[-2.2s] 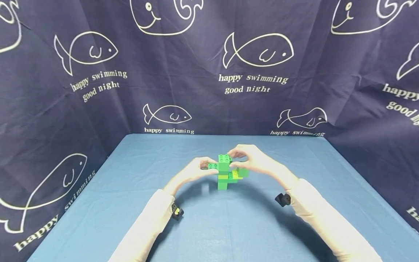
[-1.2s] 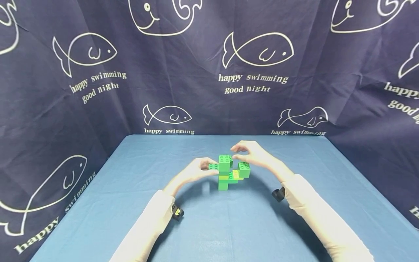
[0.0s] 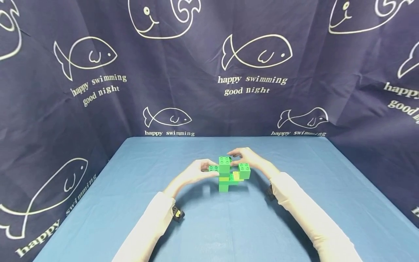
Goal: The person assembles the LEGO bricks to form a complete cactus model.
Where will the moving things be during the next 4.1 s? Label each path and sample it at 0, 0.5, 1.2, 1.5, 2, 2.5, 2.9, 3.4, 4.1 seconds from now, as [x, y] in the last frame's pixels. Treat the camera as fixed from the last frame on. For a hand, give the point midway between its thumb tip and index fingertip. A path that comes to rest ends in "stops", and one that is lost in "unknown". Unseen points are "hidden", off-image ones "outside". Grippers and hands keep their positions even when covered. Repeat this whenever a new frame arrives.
green square LEGO block: [231, 162] [231, 163] [232, 163] [232, 163] [234, 159] [236, 156] [235, 155] [234, 153] [234, 149]
right hand: [233, 160] [234, 163] [234, 164] [235, 163] [238, 159] [240, 155] [239, 154] [237, 151] [238, 147]

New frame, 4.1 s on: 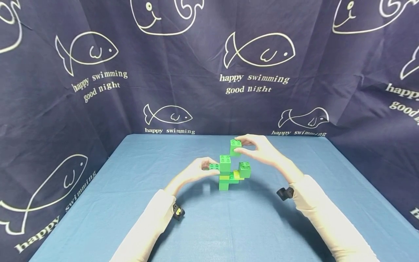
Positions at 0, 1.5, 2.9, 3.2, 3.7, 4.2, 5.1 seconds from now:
green square LEGO block: [236, 148] [226, 153] stops
left hand: [223, 170] [223, 170] [223, 170] [222, 171] [223, 171] [223, 170] [217, 158]
right hand: [239, 146] [229, 153] [228, 154] [228, 154] [229, 156] [228, 159] [229, 161]

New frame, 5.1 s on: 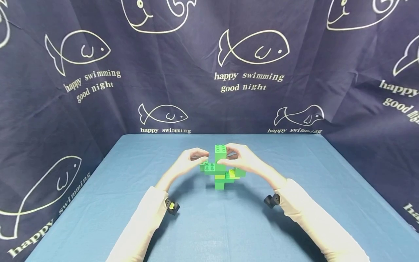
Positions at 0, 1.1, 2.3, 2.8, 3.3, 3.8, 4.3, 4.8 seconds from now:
green square LEGO block: [202, 167] [204, 164] [201, 167] [201, 167] [200, 166] [199, 165] [200, 161] [199, 159]
left hand: [212, 157] [208, 157] [204, 166] [204, 166] [203, 165] [203, 163] [204, 160] [203, 157]

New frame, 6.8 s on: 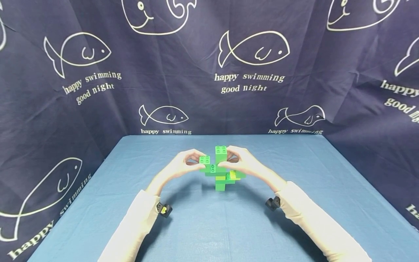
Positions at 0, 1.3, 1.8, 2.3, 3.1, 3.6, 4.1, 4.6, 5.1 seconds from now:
green square LEGO block: [221, 154] [220, 148] [220, 145] [220, 143] [221, 142] [218, 145] [218, 150] [218, 155] [219, 156]
green square LEGO block: [205, 163] [205, 159] [205, 157] [205, 156] [206, 153] [205, 155] [205, 160] [205, 163] [206, 163]
right hand: [226, 164] [234, 160] [239, 164] [239, 165] [240, 165] [238, 167] [238, 170] stops

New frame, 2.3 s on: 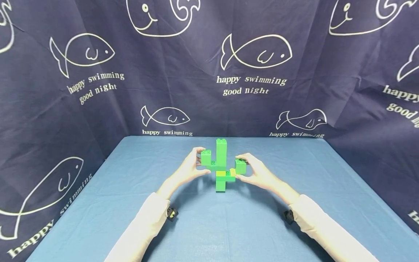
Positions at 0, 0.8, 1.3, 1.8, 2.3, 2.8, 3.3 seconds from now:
green square LEGO block: [221, 145] [222, 143] [219, 147] [219, 152] [219, 156] stops
left hand: [211, 161] [212, 158] [211, 160] [210, 166] stops

